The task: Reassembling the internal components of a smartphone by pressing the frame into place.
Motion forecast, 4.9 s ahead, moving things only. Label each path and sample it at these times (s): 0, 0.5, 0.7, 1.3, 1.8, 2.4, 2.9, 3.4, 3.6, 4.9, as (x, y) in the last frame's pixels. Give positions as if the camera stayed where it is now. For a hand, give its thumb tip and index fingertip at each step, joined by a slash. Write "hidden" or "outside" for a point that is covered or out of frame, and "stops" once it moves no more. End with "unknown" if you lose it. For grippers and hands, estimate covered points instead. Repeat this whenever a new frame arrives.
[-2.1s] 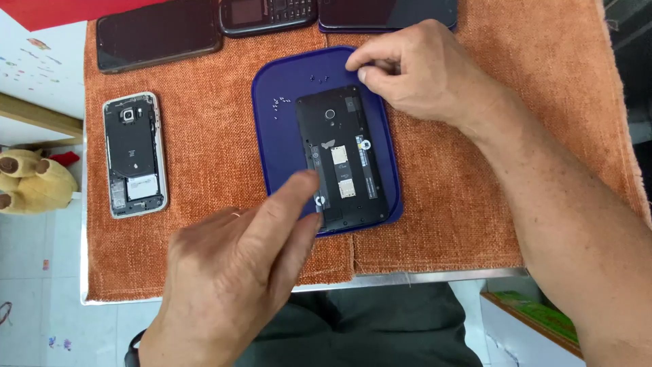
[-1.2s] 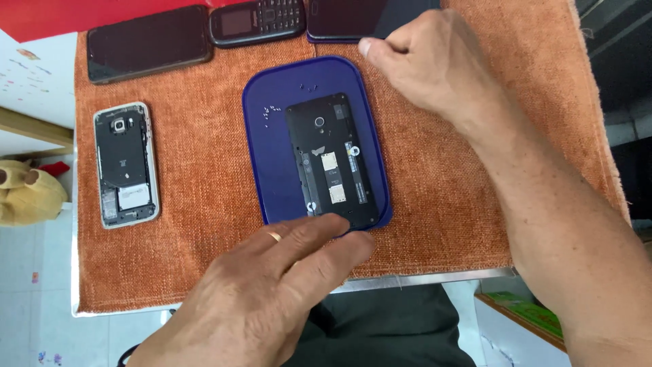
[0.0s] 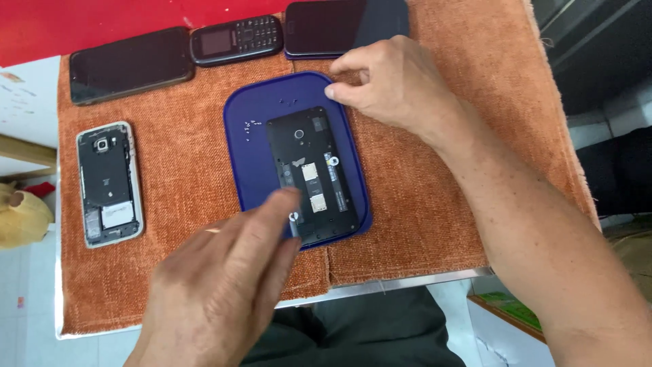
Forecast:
left hand: (294, 240)/(286, 192) (296, 268)/(311, 222) (286, 242)/(282, 200) (294, 251)/(274, 190) (289, 255)/(295, 203) (286, 237)/(279, 180) (292, 251)/(297, 204) (278, 240)/(283, 193) (273, 245)/(290, 198) (277, 247)/(278, 188)
right hand: (328, 89)/(329, 72) (328, 87)/(329, 71) (328, 88)/(329, 71) (326, 89)/(328, 70) (311, 109)/(331, 68) (314, 113)/(328, 76) (309, 126)/(326, 68) (309, 126)/(323, 65) (312, 126)/(325, 66) (304, 124)/(334, 30)

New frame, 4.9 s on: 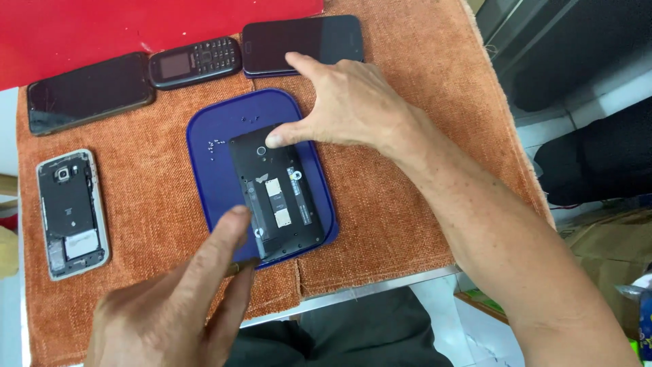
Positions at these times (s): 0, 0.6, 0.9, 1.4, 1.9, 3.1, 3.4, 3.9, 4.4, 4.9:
left hand: (244, 269)/(237, 213) (254, 260)/(253, 218) (254, 278)/(252, 222) (253, 275)/(270, 236) (245, 296)/(278, 244) (254, 252)/(239, 216) (247, 279)/(265, 233) (250, 293)/(280, 243) (249, 276)/(243, 213) (242, 260)/(252, 235)
right hand: (268, 144)/(292, 52) (282, 151)/(291, 91) (284, 151)/(324, 117) (275, 149)/(336, 122) (276, 145)/(339, 128) (282, 143)/(335, 126) stops

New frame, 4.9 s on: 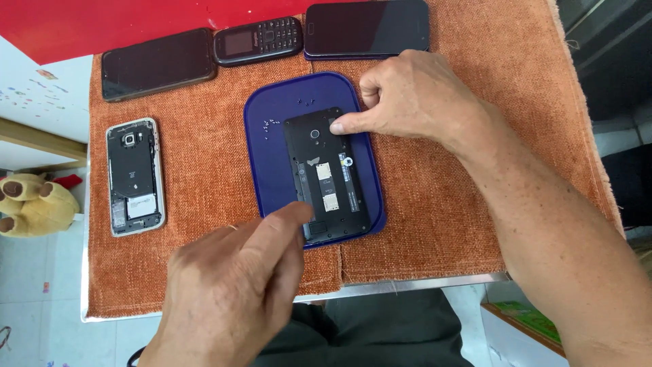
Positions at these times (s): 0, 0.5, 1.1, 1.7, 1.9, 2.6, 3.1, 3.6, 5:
left hand: (293, 235)/(306, 211) (292, 243)/(291, 233) (305, 265)/(328, 212) (301, 266)/(327, 210) (303, 266)/(323, 207) (300, 240)/(317, 202) (305, 261)/(324, 220) (299, 280)/(338, 224) (301, 246)/(308, 201)
right hand: (335, 129)/(392, 113) (335, 130)/(391, 114) (335, 129)/(391, 116) (335, 128)/(390, 115) (335, 128)/(391, 113) (335, 128)/(390, 114) (333, 129)/(388, 115) (335, 128)/(389, 114) (333, 104)/(386, 119)

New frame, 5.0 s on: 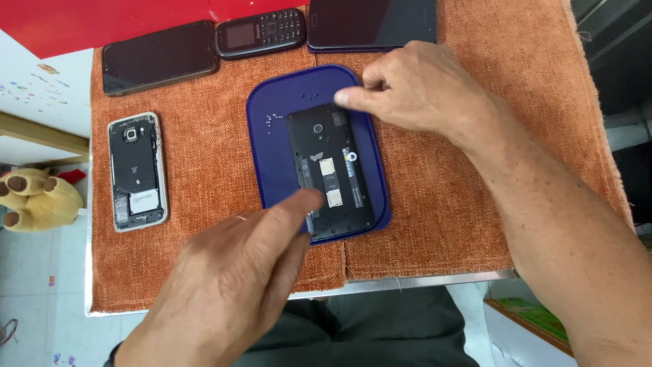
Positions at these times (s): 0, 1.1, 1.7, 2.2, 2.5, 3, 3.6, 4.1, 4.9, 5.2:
left hand: (305, 243)/(312, 197) (302, 244)/(311, 201) (306, 244)/(299, 191) (303, 249)/(317, 190) (303, 249)/(312, 187) (306, 246)/(304, 188) (304, 251)/(306, 191) (308, 233)/(297, 194) (312, 235)/(303, 192) (297, 244)/(309, 199)
right hand: (337, 98)/(391, 113) (352, 94)/(393, 112) (351, 94)/(390, 114) (351, 93)/(380, 109) (351, 94)/(384, 113) (351, 96)/(387, 115) (351, 94)/(390, 113) (348, 94)/(387, 113) (338, 118)/(394, 107) (337, 119)/(393, 107)

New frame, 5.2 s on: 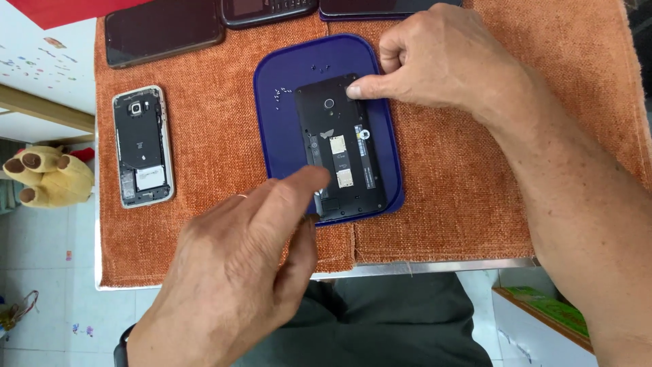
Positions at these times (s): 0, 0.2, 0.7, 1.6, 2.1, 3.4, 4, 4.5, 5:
small brass-colored screwdriver: (310, 218) hidden hidden hidden (300, 222) (290, 221) (294, 221) (271, 227) (243, 78)
left hand: (308, 223)/(322, 175) (321, 205)/(315, 171) (306, 259)/(351, 206) (317, 247)/(334, 184) (319, 225)/(309, 160) (313, 221)/(301, 158) (313, 222)/(305, 163) (300, 211)/(288, 173) (275, 40)/outside
right hand: (352, 94)/(414, 81) (352, 93)/(413, 82) (353, 94)/(414, 81) (352, 94)/(411, 83) (354, 94)/(413, 84) (352, 95)/(414, 83) (353, 94)/(413, 84) (352, 92)/(413, 83) (356, 39)/(365, 31)

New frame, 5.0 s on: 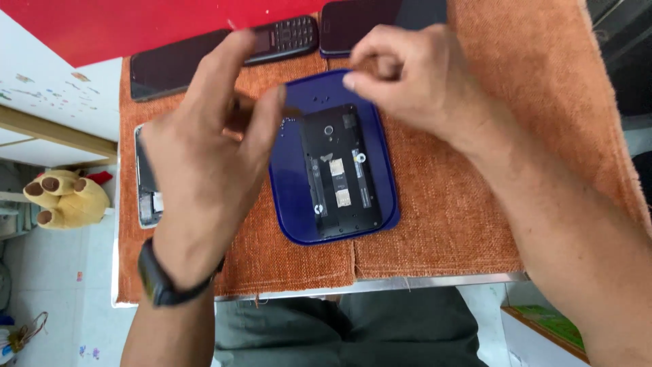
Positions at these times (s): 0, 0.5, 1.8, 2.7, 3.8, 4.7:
small brass-colored screwdriver: (250, 115) hidden (202, 284) (230, 268) (254, 258) hidden
left hand: (277, 83)/(252, 41) (313, 54)/(298, 5) (190, 278)/(173, 238) (217, 256)/(199, 223) (244, 252)/(209, 222) (365, 211)/(377, 167)
right hand: (350, 75)/(358, 68) (325, 96)/(320, 78) (429, 218)/(427, 202) (389, 101)/(405, 70) (359, 110)/(361, 68) (354, 122)/(361, 76)

